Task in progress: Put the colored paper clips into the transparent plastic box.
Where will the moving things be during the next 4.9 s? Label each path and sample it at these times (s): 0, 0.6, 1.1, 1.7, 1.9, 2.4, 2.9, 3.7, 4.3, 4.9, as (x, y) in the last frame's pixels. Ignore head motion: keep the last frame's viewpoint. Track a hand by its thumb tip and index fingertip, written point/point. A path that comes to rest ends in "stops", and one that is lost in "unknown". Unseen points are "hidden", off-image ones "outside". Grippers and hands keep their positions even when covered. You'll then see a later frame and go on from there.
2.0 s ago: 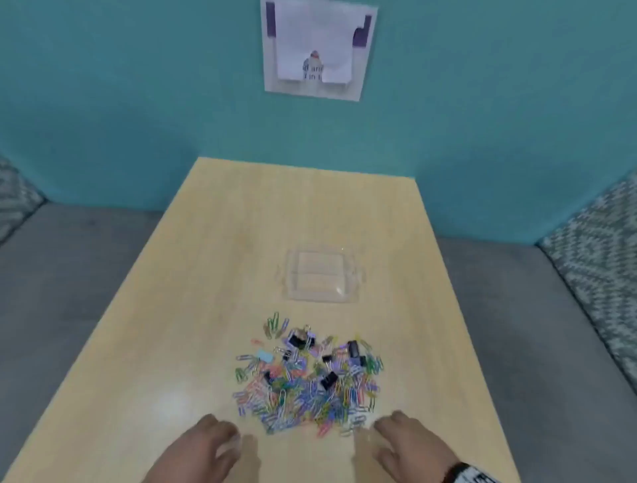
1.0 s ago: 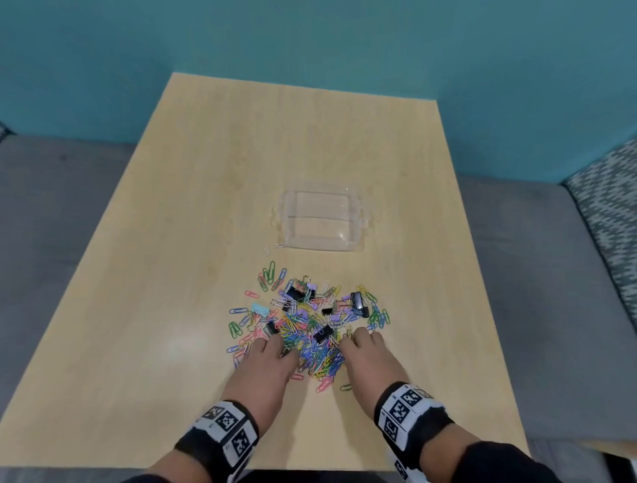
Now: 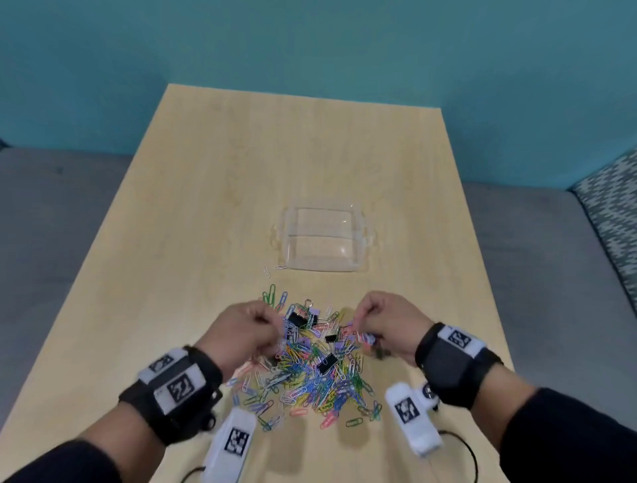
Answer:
pile of colored paper clips: (311, 368) (309, 368) (307, 371) (306, 366) (306, 369) (305, 369) (307, 352) (313, 364) (315, 364) (306, 360)
left hand: (271, 340)/(279, 336) (253, 248)/(263, 242) (300, 284)/(291, 267) (255, 291)/(244, 270) (216, 332)/(200, 320) (247, 456)/(241, 408) (268, 428)/(297, 387) (287, 373)/(289, 377) (296, 242)/(299, 234) (260, 457)/(272, 400)
right hand: (358, 331)/(358, 323) (374, 252)/(368, 247) (315, 308)/(322, 277) (378, 359)/(383, 324) (371, 388)/(382, 352) (366, 430)/(367, 385) (351, 432)/(324, 387) (352, 381)/(345, 378) (349, 244)/(349, 238) (358, 456)/(334, 394)

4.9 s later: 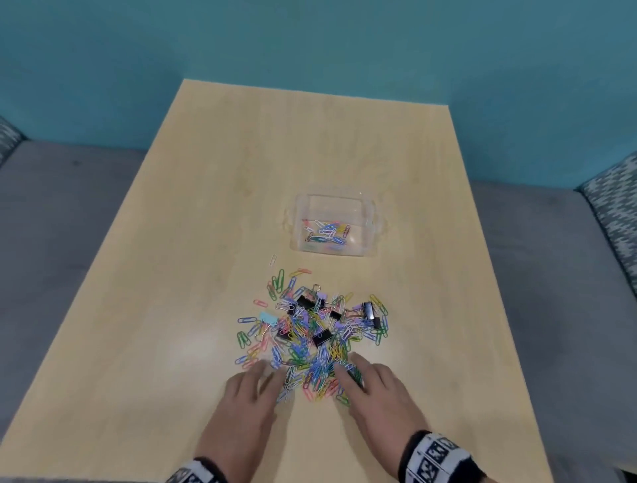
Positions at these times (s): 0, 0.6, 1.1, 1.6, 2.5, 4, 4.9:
left hand: (268, 430)/(280, 377) (260, 409)/(291, 384) (287, 372)/(294, 371) (310, 247)/(304, 248) (244, 411)/(247, 388) (302, 346)/(299, 352) (282, 232)/(281, 221)
right hand: (363, 433)/(340, 374) (360, 408)/(338, 382) (363, 371)/(337, 362) (356, 253)/(357, 247) (386, 430)/(376, 379) (361, 345)/(351, 348) (381, 237)/(378, 235)

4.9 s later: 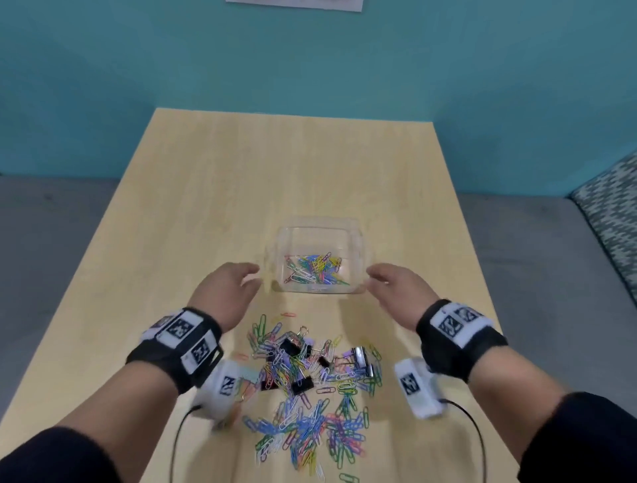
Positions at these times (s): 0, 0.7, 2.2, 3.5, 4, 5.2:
pile of colored paper clips: (309, 393) (302, 400) (297, 379) (297, 379) (308, 398) (297, 369)
left hand: (259, 277)/(259, 263) (263, 362)/(263, 319) (268, 460)/(293, 425) (266, 403)/(270, 401) (284, 277)/(286, 275) (276, 451)/(297, 420)
right hand: (369, 278)/(366, 273) (371, 402)/(373, 350) (333, 455)/(319, 423) (340, 445)/(317, 420) (345, 280)/(336, 281) (342, 450)/(325, 424)

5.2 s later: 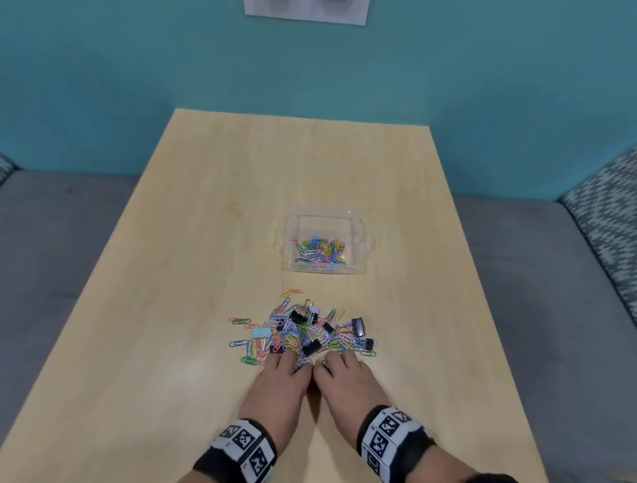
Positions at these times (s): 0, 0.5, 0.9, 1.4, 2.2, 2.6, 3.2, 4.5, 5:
pile of colored paper clips: (304, 337) (306, 339) (310, 351) (317, 356) (307, 351) (305, 338) (306, 348) (306, 354) (314, 353)
left hand: (284, 408)/(304, 382) (267, 417)/(291, 391) (295, 363)/(292, 368) (305, 240)/(305, 237) (278, 482)/(291, 396) (286, 427)/(305, 378) (261, 405)/(282, 391) (292, 366)/(290, 367) (300, 295)/(296, 290)
right hand: (344, 404)/(328, 384) (345, 391)/(327, 368) (355, 355)/(345, 362) (338, 237)/(339, 235) (371, 472)/(348, 386) (346, 423)/(325, 378) (360, 385)/(340, 374) (357, 357)/(347, 360) (350, 286)/(350, 279)

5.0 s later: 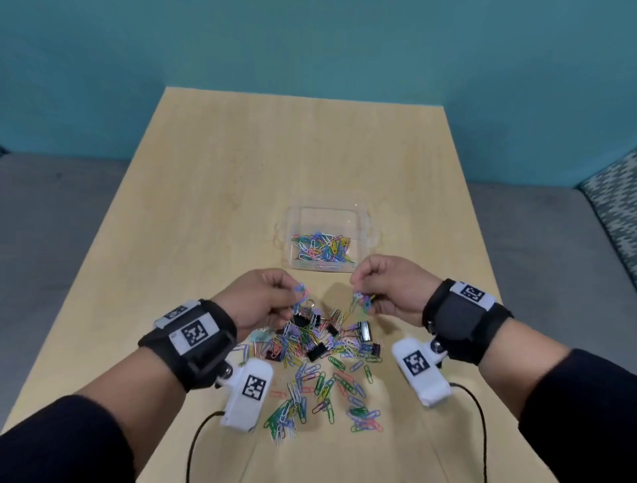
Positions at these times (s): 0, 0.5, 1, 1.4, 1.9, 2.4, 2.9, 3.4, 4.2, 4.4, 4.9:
pile of colored paper clips: (317, 364) (318, 361) (309, 357) (307, 346) (307, 346) (307, 343) (306, 345) (316, 349) (308, 360) (308, 360) (305, 348)
left hand: (301, 301)/(296, 296) (288, 251)/(290, 244) (268, 480)/(278, 409) (292, 426)/(309, 383) (272, 442)/(299, 422) (292, 431)/(300, 410) (303, 368)/(292, 383) (305, 308)/(297, 318) (277, 342)/(276, 334) (275, 459)/(276, 406) (304, 399)/(310, 369)
right hand: (356, 291)/(356, 284) (367, 237)/(364, 236) (379, 455)/(366, 390) (347, 420)/(323, 381) (360, 431)/(338, 409) (352, 396)/(330, 377) (351, 373)/(347, 376) (346, 380)/(324, 371) (369, 348)/(359, 326) (383, 458)/(366, 393) (322, 399)/(317, 364)

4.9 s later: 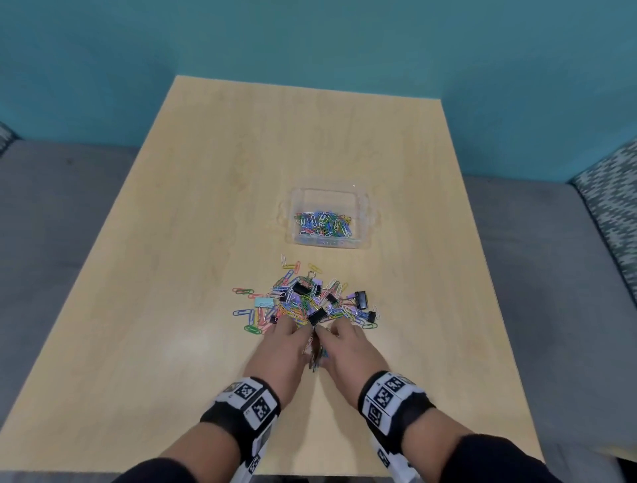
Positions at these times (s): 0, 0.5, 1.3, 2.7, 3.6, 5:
left hand: (305, 359)/(310, 333) (285, 378)/(298, 361) (295, 294)/(299, 291) (257, 310)/(258, 275) (279, 384)/(266, 351) (286, 391)/(291, 359)
right hand: (321, 359)/(317, 328) (347, 357)/(329, 348) (343, 297)/(342, 290) (354, 357)/(348, 336) (350, 425)/(346, 374) (312, 393)/(299, 354)

